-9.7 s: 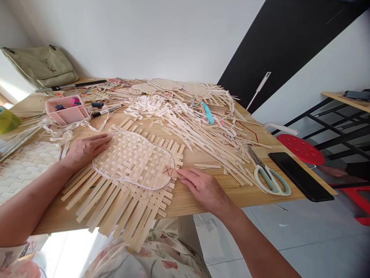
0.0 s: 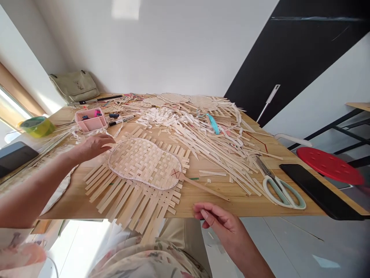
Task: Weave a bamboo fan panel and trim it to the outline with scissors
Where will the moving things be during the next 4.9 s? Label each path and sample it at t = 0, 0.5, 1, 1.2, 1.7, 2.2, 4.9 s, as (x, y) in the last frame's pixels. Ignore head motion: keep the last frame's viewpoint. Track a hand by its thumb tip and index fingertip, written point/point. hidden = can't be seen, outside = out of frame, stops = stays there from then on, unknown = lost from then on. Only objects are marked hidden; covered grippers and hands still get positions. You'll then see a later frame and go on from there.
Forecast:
left hand: (112, 145)/(114, 144) (139, 179)/(152, 167) (143, 178)/(154, 171) (142, 178)/(154, 171) (143, 177)/(154, 171) (143, 177)/(154, 170) (133, 151)/(138, 144)
right hand: (201, 208)/(192, 208) (198, 209)/(192, 208) (198, 215)/(192, 216) (206, 204)/(199, 205) (197, 170)/(195, 168) (193, 167)/(195, 168) unknown

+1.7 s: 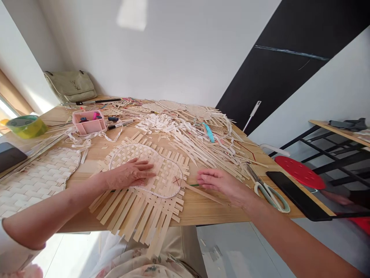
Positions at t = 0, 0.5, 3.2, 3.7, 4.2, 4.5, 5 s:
dark red thread spool: (84, 120) (84, 120) (84, 120) (83, 120) (83, 120) (84, 119) (82, 106)
left hand: (146, 183)/(157, 177) (146, 184)/(156, 177) (137, 156)/(142, 149) (84, 119)/(82, 123) (87, 112)/(83, 118) (89, 113)/(85, 117) (81, 101)/(81, 101)

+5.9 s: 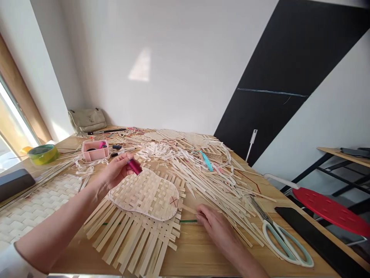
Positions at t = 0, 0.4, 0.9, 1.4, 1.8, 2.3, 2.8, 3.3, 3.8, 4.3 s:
woven bamboo fan with handle: (146, 194) (164, 161) (182, 153) stops
dark red thread spool: (134, 166) (123, 161) (138, 176) (141, 177) (146, 174) (146, 178) (140, 180) stops
left hand: (134, 155)/(132, 158) (123, 156)/(121, 153) (138, 169)/(135, 169) (141, 170)/(140, 176) (140, 170)/(145, 170) (148, 179)/(149, 180) (143, 174)/(148, 172) (149, 183)/(148, 175) (151, 188)/(149, 181) (147, 179)/(147, 177)
right hand: (200, 214)/(198, 220) (205, 200)/(203, 203) (205, 185)/(201, 180) (147, 183)/(146, 177) (148, 181)/(148, 178) (151, 177)/(149, 180) (152, 176)/(153, 180) (155, 174)/(157, 180) (157, 175)/(159, 179) (159, 173)/(159, 178)

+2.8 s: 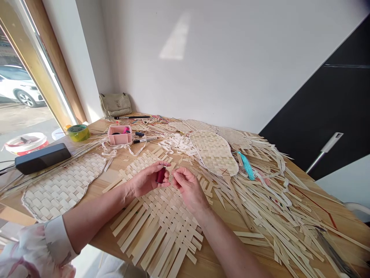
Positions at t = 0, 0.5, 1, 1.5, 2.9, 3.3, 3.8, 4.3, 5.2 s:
dark red thread spool: (161, 175) (164, 173) (165, 176) (163, 174) (166, 175) (169, 177) (167, 182) (167, 184) (162, 185)
left hand: (165, 167)/(170, 166) (170, 178)/(169, 169) (172, 183)/(170, 176) (168, 173)/(168, 171) (169, 177)/(172, 171) (171, 181)/(174, 175) (170, 185)/(176, 179) (169, 183)/(176, 179) (167, 180)/(171, 179)
right hand: (174, 171)/(175, 176) (178, 170)/(180, 177) (181, 171)/(182, 176) (182, 169)/(182, 175) (212, 170)/(214, 173) (227, 208)/(233, 220) (207, 199)/(205, 193) (175, 192)/(179, 199) (201, 182)/(200, 189)

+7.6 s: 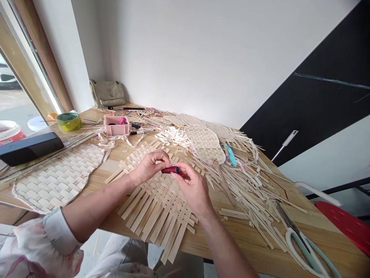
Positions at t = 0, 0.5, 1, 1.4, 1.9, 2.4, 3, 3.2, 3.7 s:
dark red thread spool: (170, 170) (173, 171) (173, 172) (170, 174) (176, 169) (172, 166) (171, 161) (172, 163) (169, 159)
left hand: (174, 165)/(168, 168) (168, 156)/(166, 161) (172, 167)/(172, 170) (174, 169)/(172, 175) (169, 157)/(168, 162) (176, 171)/(174, 167) (172, 159)/(167, 158) (171, 158)/(169, 161) (168, 157)/(165, 157)
right hand: (175, 173)/(172, 168) (177, 173)/(177, 168) (176, 173)/(176, 169) (175, 173)/(175, 168) (180, 168)/(180, 165) (177, 168)/(177, 165) (181, 167)/(183, 170) (189, 165)/(189, 167) (208, 167)/(209, 168)

